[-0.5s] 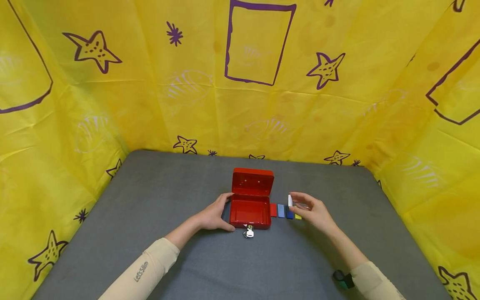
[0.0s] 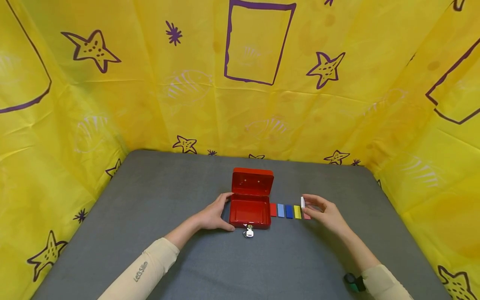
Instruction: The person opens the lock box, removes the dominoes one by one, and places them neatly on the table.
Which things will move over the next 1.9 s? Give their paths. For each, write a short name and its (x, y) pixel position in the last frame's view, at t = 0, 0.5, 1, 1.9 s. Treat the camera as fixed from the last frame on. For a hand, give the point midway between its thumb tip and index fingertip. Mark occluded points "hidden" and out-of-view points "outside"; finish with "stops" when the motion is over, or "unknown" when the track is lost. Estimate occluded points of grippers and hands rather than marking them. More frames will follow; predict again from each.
white domino: (302, 203) (311, 205) (315, 211) (313, 213)
right hand: (302, 204) (311, 207) (313, 212) (311, 215)

